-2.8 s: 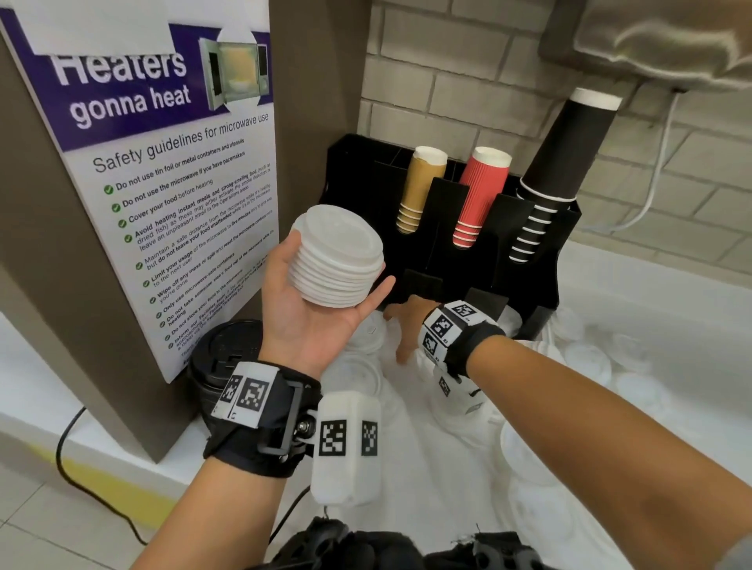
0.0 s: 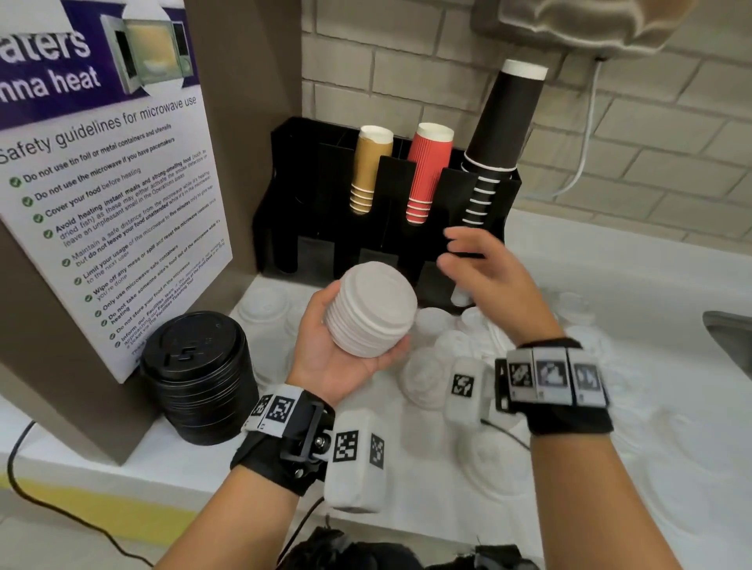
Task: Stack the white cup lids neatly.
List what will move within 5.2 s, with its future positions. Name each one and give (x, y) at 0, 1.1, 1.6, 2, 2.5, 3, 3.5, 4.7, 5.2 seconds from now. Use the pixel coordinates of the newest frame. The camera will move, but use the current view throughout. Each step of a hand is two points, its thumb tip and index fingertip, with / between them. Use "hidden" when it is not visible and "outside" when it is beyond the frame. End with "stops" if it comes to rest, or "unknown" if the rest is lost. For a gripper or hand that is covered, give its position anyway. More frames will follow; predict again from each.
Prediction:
stack of white cup lids: (371, 310) (349, 290) (381, 297) (387, 303) (358, 289) (341, 284) (345, 286) (345, 296) (335, 289)
white cup lid: hidden (409, 261) (403, 280) (404, 288) hidden hidden hidden hidden hidden
white cup lid: hidden hidden hidden hidden (444, 350) (444, 350) (444, 350) (428, 369) (413, 348)
left hand: (346, 282)/(383, 279) (321, 264)/(355, 260) (361, 270)/(383, 267) (368, 275)/(395, 273) (330, 268)/(363, 262) (313, 262)/(341, 256) (318, 262)/(345, 255) (320, 271)/(344, 263) (308, 264)/(333, 260)
right hand: (441, 257)/(444, 231) (400, 273)/(402, 229) (402, 301)/(405, 246) (403, 313)/(396, 256) (401, 324)/(397, 293) (421, 404)/(386, 354) (443, 372)/(428, 324) (416, 399)/(424, 350) (408, 368)/(393, 325)

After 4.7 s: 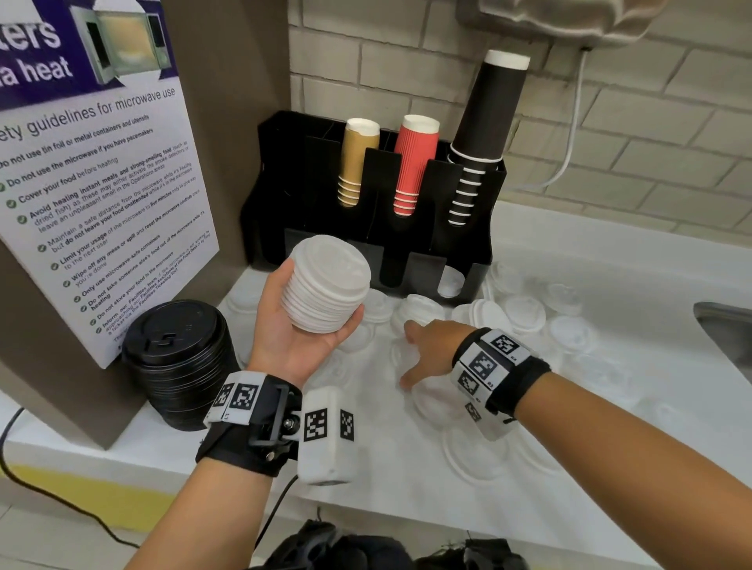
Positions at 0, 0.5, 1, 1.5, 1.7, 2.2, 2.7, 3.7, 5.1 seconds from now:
stack of white cup lids: (325, 284) (315, 278) (307, 272) (354, 284) (367, 284) (406, 303) (426, 319) (393, 293) (387, 288)
white cup lid: (408, 356) (390, 334) (376, 341) (376, 341) (376, 341) hidden hidden hidden hidden
white cup lid: (476, 451) (476, 451) (476, 451) (470, 447) (477, 445) (465, 297) (447, 301) hidden hidden
left hand: (299, 259)/(326, 253) (286, 252)/(315, 249) (278, 247)/(311, 243) (328, 258)/(358, 258) (342, 261)/(376, 263) (386, 273)/(421, 284) (411, 289)/(436, 298) (379, 277)/(400, 270) (360, 265)/(401, 272)
right hand: (399, 386)/(410, 340) (391, 356)/(377, 315) (432, 339)/(421, 313) (468, 480)/(458, 411) (481, 478)/(455, 411) (462, 314)/(473, 263) (438, 319)/(438, 277) (498, 351)/(483, 339) (473, 400)/(471, 351)

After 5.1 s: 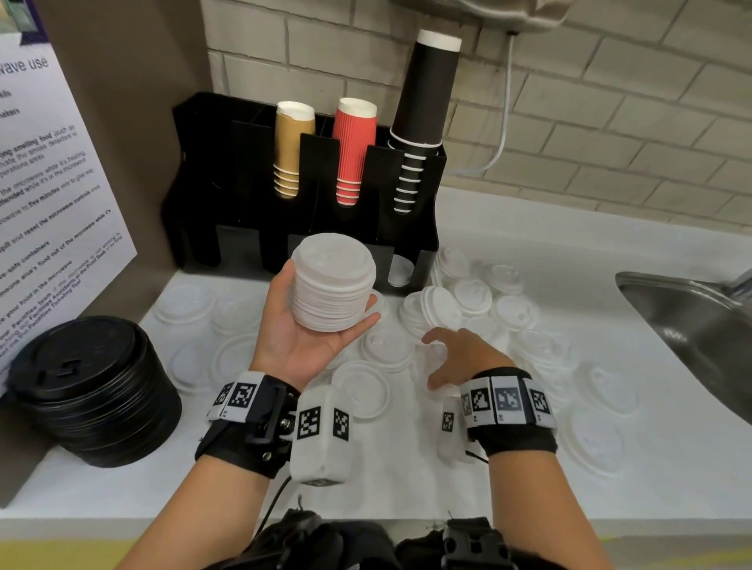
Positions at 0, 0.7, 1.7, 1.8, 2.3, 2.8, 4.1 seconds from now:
stack of white cup lids: (333, 283) (377, 309) (361, 288) (359, 287) (351, 285) (369, 286) (359, 274)
white cup lid: (431, 363) (398, 290) hidden hidden hidden hidden hidden
white cup lid: (442, 308) hidden (443, 307) (441, 307) (454, 282) (394, 262) hidden
left hand: (301, 261)/(347, 265) (360, 286)/(380, 286) (329, 264)/(366, 268) (327, 264)/(362, 267) (318, 263)/(362, 271) (345, 263)/(373, 269) (334, 251)/(364, 255)
right hand: (429, 387)/(424, 339) (399, 314)/(398, 256) (435, 295)/(440, 274) (429, 303)/(432, 279) (443, 284)/(445, 266) (387, 273)/(392, 228) (437, 300)/(449, 293)

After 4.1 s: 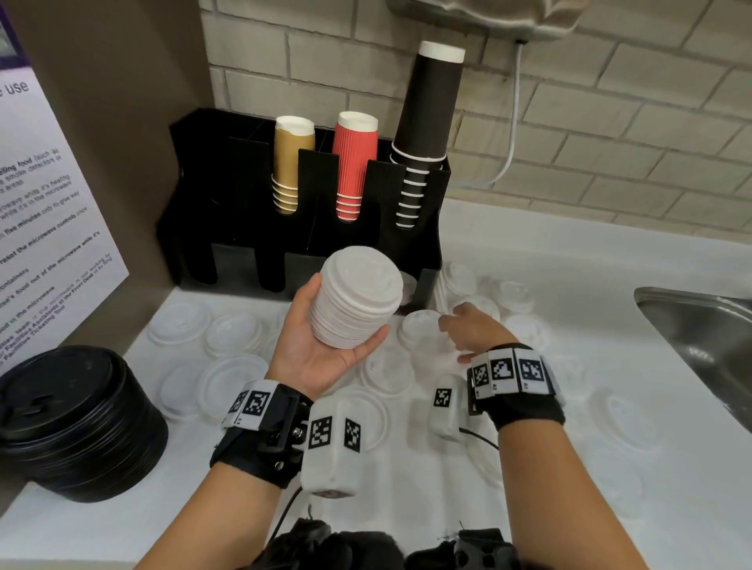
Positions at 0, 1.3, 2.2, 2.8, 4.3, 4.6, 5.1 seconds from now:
stack of white cup lids: (355, 297) (341, 300) (367, 305) (389, 314) (400, 334) (398, 346) (383, 351)
white cup lid: (423, 330) (400, 323) (418, 281) (413, 296) hidden hidden hidden
white cup lid: hidden hidden hidden hidden (480, 327) (431, 292) (395, 308)
left hand: (326, 275)/(362, 275) (310, 277)/(346, 276) (345, 281)/(369, 282) (373, 295)/(389, 293) (357, 311)/(399, 309) (374, 343)/(398, 311) (362, 362)/(379, 316)
right hand: (440, 322)/(453, 313) (404, 349)/(411, 300) (413, 304)/(418, 244) (406, 317)/(401, 259) (481, 354)/(479, 292) (432, 306)/(422, 246) (395, 321)/(367, 279)

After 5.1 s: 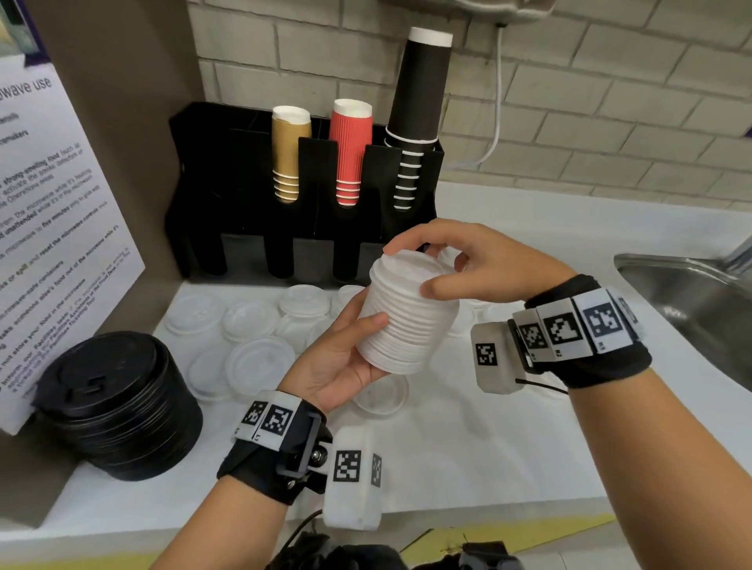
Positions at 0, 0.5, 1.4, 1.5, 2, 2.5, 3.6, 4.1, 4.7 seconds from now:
stack of white cup lids: (407, 314) (412, 305) (441, 295) (443, 295) (443, 299) (482, 337) (477, 359) (477, 359) (474, 353)
white cup lid: (416, 274) (425, 267) (447, 263) (450, 263) hidden hidden hidden hidden hidden
white cup lid: hidden hidden (623, 411) (623, 411) (623, 411) hidden hidden (617, 417) (548, 331)
left hand: (392, 323)/(397, 285) (396, 307)/(404, 277) (442, 315)/(428, 266) (446, 317)/(431, 267) (454, 325)/(433, 274) (493, 372)/(459, 314) (473, 349)/(464, 312) (492, 376)/(460, 310) (497, 380)/(458, 309)
right hand: (417, 285)/(388, 250) (432, 285)/(405, 242) (448, 288)/(429, 239) (448, 287)/(431, 238) (511, 253)/(491, 234) (492, 365)/(485, 299) (520, 360)/(529, 299) (586, 431)/(604, 394) (514, 344)/(516, 311)

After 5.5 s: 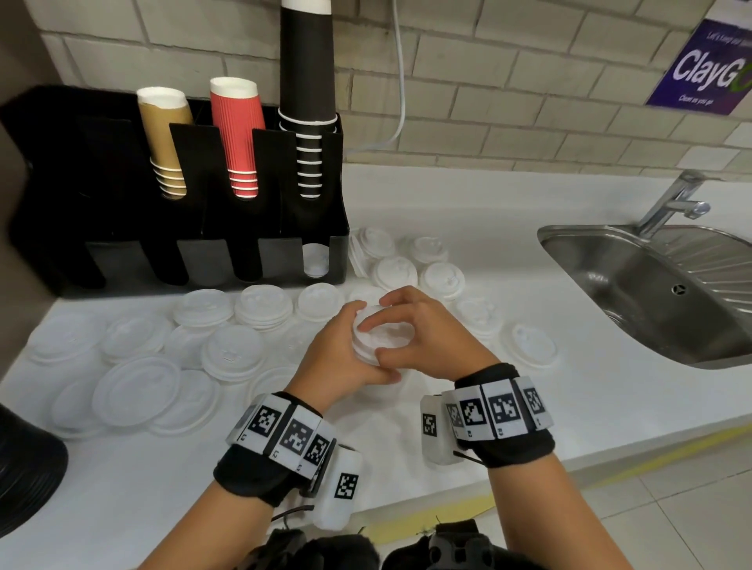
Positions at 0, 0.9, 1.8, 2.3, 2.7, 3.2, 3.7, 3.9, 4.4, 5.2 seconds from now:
white cup lid: (464, 358) (464, 358) (397, 321) (389, 328) hidden hidden hidden hidden hidden hidden
white cup lid: (531, 344) (531, 344) (531, 344) (531, 344) (527, 345) (524, 345) (507, 347) (484, 330) (393, 324) hidden
white cup lid: (477, 314) (477, 314) (477, 314) (477, 314) (477, 314) (477, 314) (477, 314) (477, 314) (471, 306) (464, 298)
left hand: (400, 375)/(378, 302) (399, 370)/(375, 311) (404, 369)/(378, 298) (403, 373)/(360, 287) (404, 372)/(374, 302) (403, 365)/(375, 308) (400, 369)/(376, 305) (400, 370)/(370, 307) (406, 368)/(343, 276) (403, 364)/(378, 313)
right hand: (372, 355)/(356, 326) (447, 327)/(465, 303) (398, 332)/(393, 306) (382, 356)/(374, 321) (495, 319)/(510, 302) (512, 351)/(521, 325) (492, 369)/(496, 334) (473, 336)/(479, 308) (381, 342)/(381, 297) (452, 307)/(458, 270)

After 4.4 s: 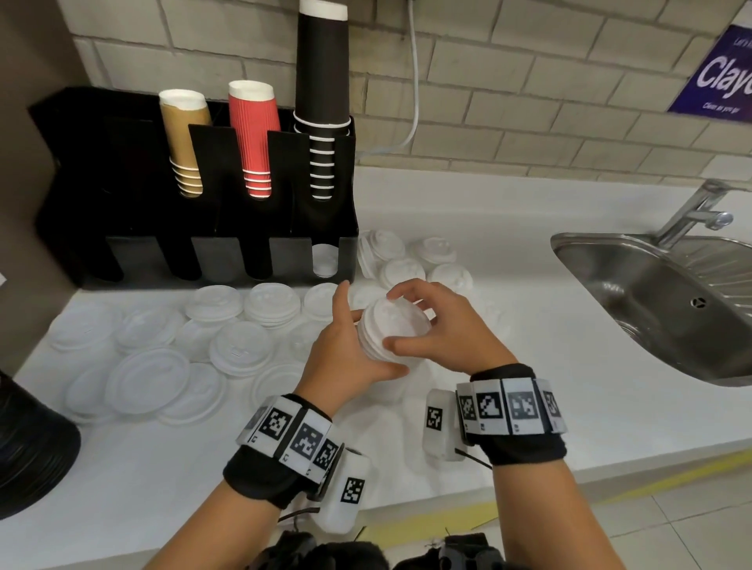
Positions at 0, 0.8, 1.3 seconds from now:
white cup lid: (472, 305) (470, 303) (479, 330)
left hand: (409, 370)/(350, 277) (406, 367)/(383, 315) (406, 364)/(380, 304)
right hand: (385, 344)/(387, 298) (459, 312)/(466, 275) (478, 348)/(474, 302)

